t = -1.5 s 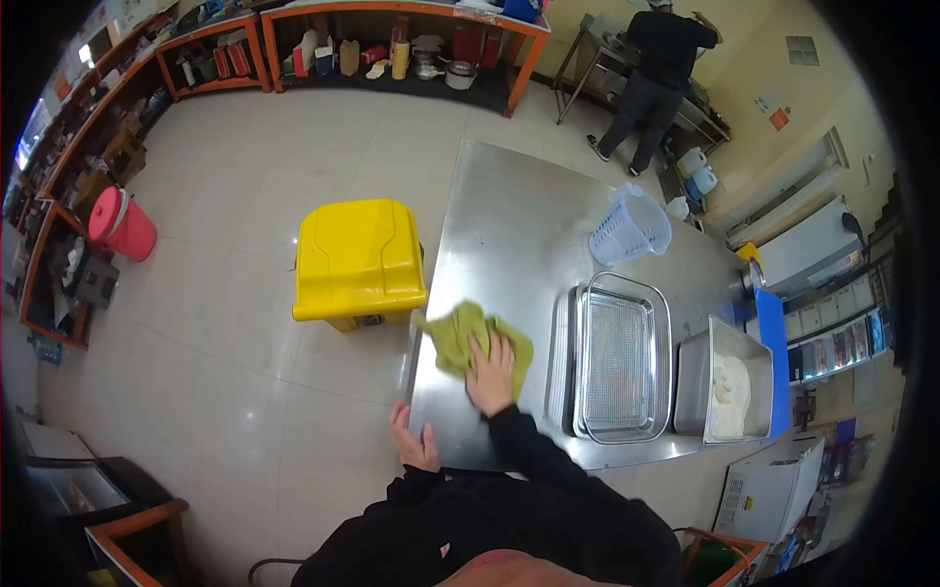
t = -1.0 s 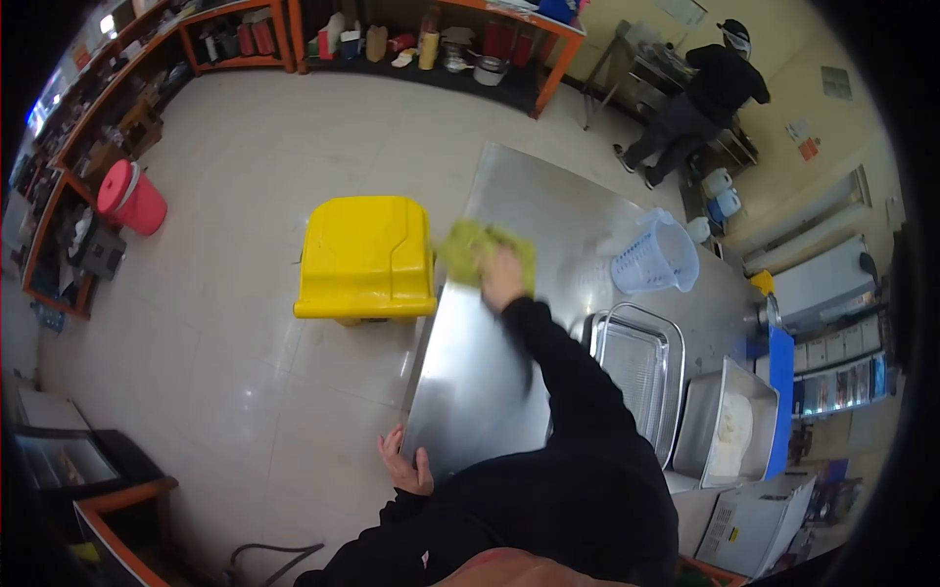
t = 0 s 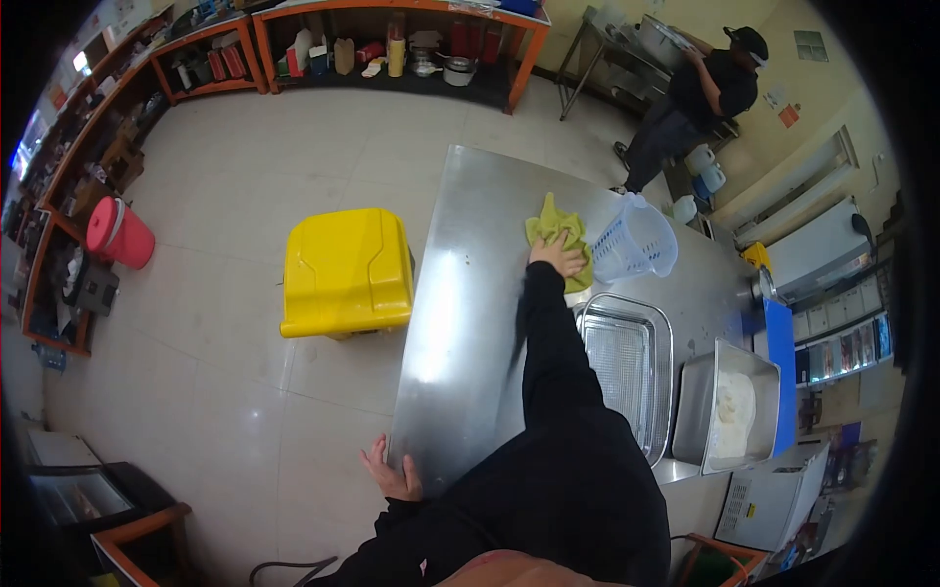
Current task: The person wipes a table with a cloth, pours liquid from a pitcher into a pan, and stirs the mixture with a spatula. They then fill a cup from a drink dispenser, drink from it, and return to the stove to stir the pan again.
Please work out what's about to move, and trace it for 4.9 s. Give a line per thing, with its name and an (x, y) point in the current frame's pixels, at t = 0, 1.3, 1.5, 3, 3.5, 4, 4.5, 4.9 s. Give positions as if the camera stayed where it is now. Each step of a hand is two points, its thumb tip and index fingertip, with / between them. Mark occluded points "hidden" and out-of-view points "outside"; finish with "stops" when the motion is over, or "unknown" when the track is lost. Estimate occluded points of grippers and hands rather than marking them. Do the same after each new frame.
green cleaning cloth: (558, 239) (485, 360) (464, 417) hidden hidden hidden hidden hidden
left hand: (405, 458)/(382, 442) outside outside outside unknown
right hand: (540, 240)/(566, 231) (460, 350)/(493, 325) (344, 462)/(331, 441) unknown

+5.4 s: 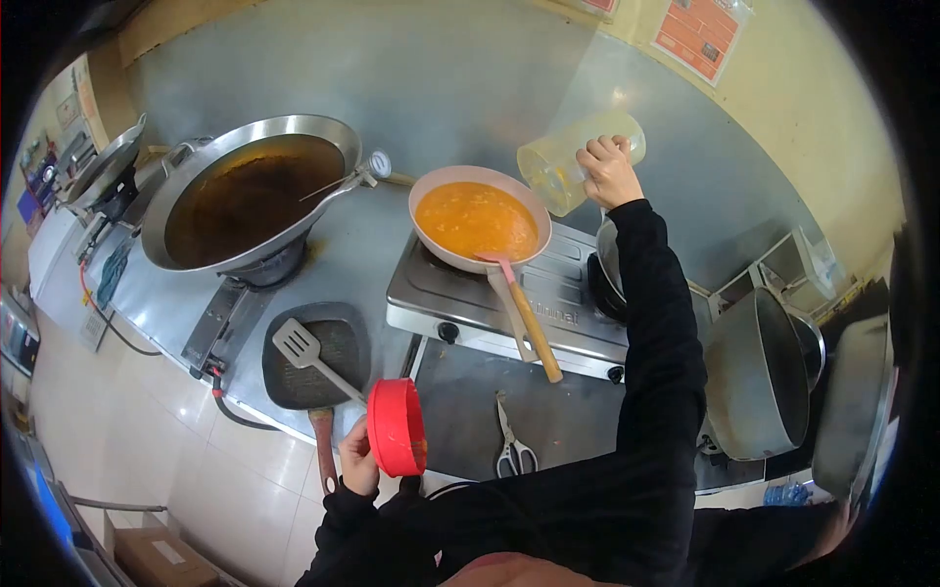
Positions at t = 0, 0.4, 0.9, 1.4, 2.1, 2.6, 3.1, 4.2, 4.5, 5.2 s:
clear plastic pitcher: (577, 161) (562, 160) (566, 166) (598, 210) (643, 466) (621, 432) (581, 423) stops
red pitcher lid: (397, 427) (382, 409) (377, 406) (412, 367) (684, 432) (642, 405) (628, 397) stops
pink spatula with wooden handle: (527, 316) (527, 316) (527, 316) (527, 316) (527, 316) (527, 316) (527, 316) (529, 181) (551, 240) (506, 198)
left hand: (391, 441)/(386, 418) (381, 429)/(376, 404) (375, 425)/(369, 402) (385, 376)/(391, 350) (684, 435)/(675, 426) (661, 480)/(653, 463) (498, 333)/(512, 335) (515, 315)/(530, 321) stops
right hand: (593, 175)/(586, 162) (575, 171)/(566, 160) (581, 165)/(573, 152) (662, 204)/(659, 204) (662, 479)/(676, 469) (634, 446)/(642, 442) (594, 403)/(620, 373) (541, 181)/(556, 189) (575, 238)/(576, 234) (499, 199)/(522, 202)

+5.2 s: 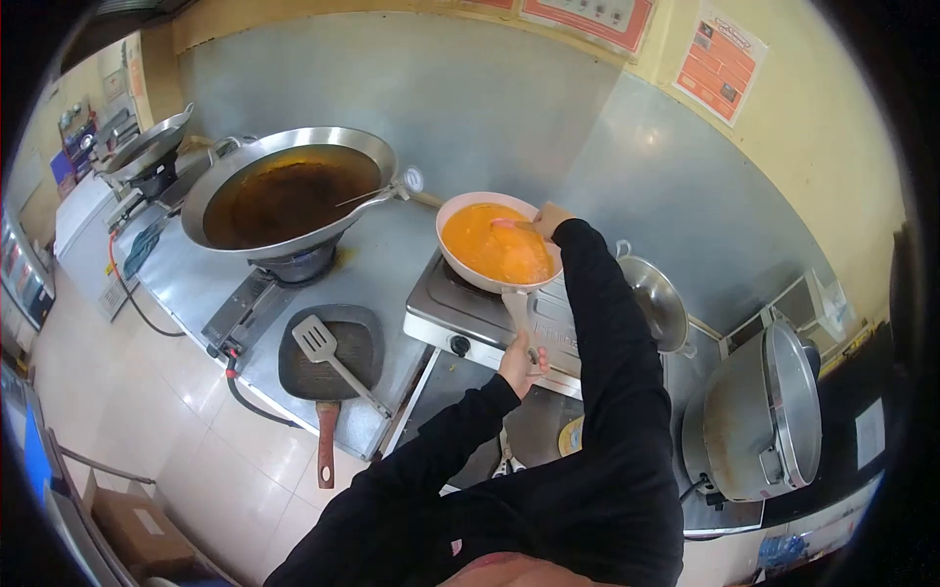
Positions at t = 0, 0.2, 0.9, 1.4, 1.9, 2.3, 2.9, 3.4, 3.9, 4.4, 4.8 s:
pink spatula with wooden handle: (526, 225) (504, 226) (541, 278) (506, 255) (544, 246) (521, 272) (509, 226) (543, 234) (498, 233) (541, 274) (527, 237)
left hand: (523, 331)/(537, 337) (522, 332)/(537, 338) (526, 355)/(541, 355) (491, 419)/(496, 403) (499, 411)/(508, 402) (525, 357)/(535, 359) stops
right hand: (519, 223)/(540, 229) (491, 227)/(517, 230) (553, 273)/(552, 274) (505, 258)/(518, 262) (560, 244)/(564, 247) (531, 275)/(544, 277) (512, 225)/(529, 236) (549, 234)/(554, 245) (495, 236)/(517, 236) (556, 276)/(560, 274) (518, 239)/(536, 237)

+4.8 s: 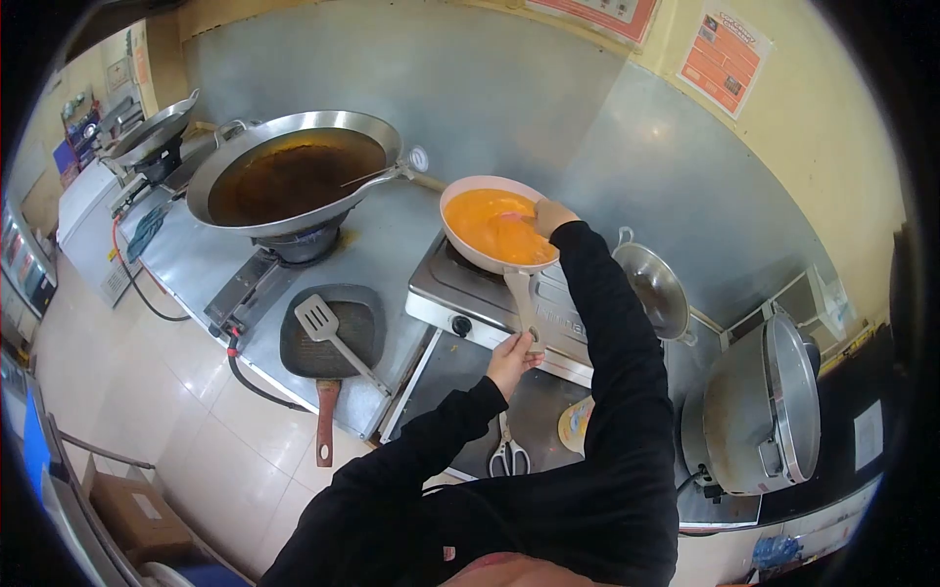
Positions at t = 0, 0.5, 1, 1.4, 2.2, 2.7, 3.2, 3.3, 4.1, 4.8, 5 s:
pink spatula with wooden handle: (530, 219) (554, 212) (547, 219) (507, 207) (546, 249) (515, 208) (555, 219) (550, 244) (501, 202) (544, 243) (542, 255)
right hand: (521, 220)/(539, 218) (552, 213)/(576, 206) (535, 222)/(559, 214) (501, 206)/(523, 205) (538, 250)/(560, 243) (499, 208)/(522, 198) (554, 224)/(585, 222) (546, 247)/(574, 242) (486, 204)/(514, 194) (561, 241)/(576, 245) (554, 250)/(568, 253)

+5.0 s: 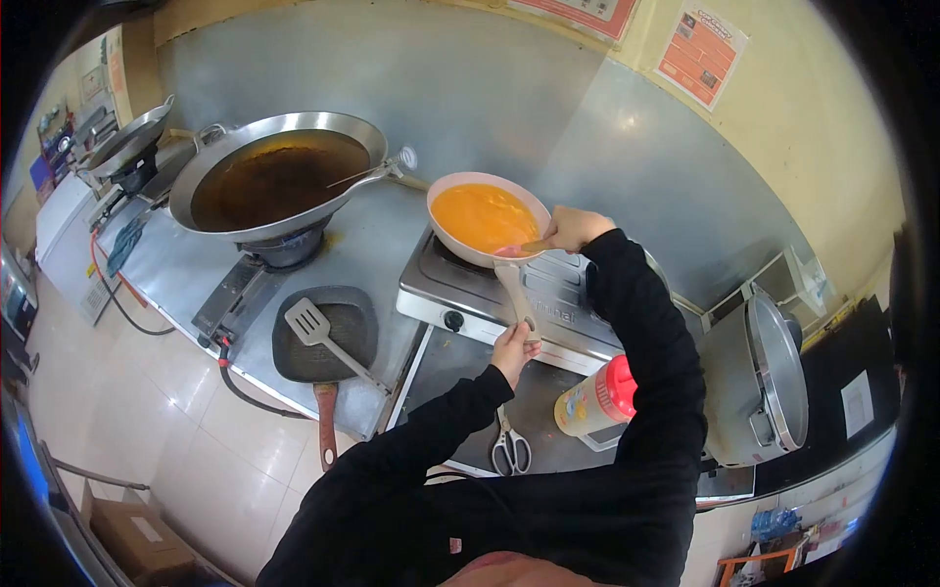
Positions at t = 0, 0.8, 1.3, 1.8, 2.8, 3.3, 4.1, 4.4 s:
pink spatula with wooden handle: (535, 247) (510, 199) (545, 232) (543, 231) (530, 189) (522, 201) (522, 238) (516, 225)
right hand: (546, 242)/(560, 244) (507, 199)/(520, 196) (543, 230)/(565, 228) (548, 233)/(573, 231) (523, 187)/(551, 197) (532, 204)/(532, 211) (519, 240)/(541, 230) (508, 222)/(526, 218)

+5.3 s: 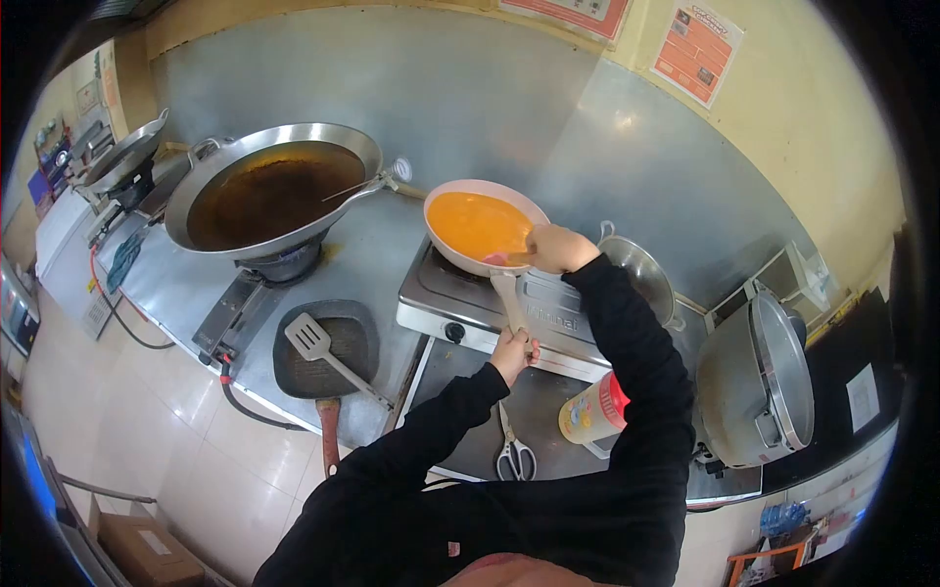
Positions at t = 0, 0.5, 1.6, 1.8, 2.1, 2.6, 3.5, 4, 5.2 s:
pink spatula with wooden handle: (519, 258) (490, 214) (483, 212) (512, 209) (551, 234) (516, 241) (518, 300) (526, 307) (546, 340)
left hand: (526, 328)/(530, 330) (526, 330)/(528, 331) (526, 330)/(527, 330) (525, 329)/(529, 329) (526, 329)/(529, 330) (527, 329)/(526, 330) (511, 321)/(529, 321) (520, 317)/(534, 325) (516, 407)/(510, 390)
right hand: (520, 259)/(536, 253) (486, 215)/(504, 212) (477, 213)/(500, 210) (508, 209)/(530, 210) (554, 233)/(571, 233) (534, 236)/(540, 235) (525, 323)/(537, 327) (530, 320)/(547, 335) (605, 497)/(611, 497)

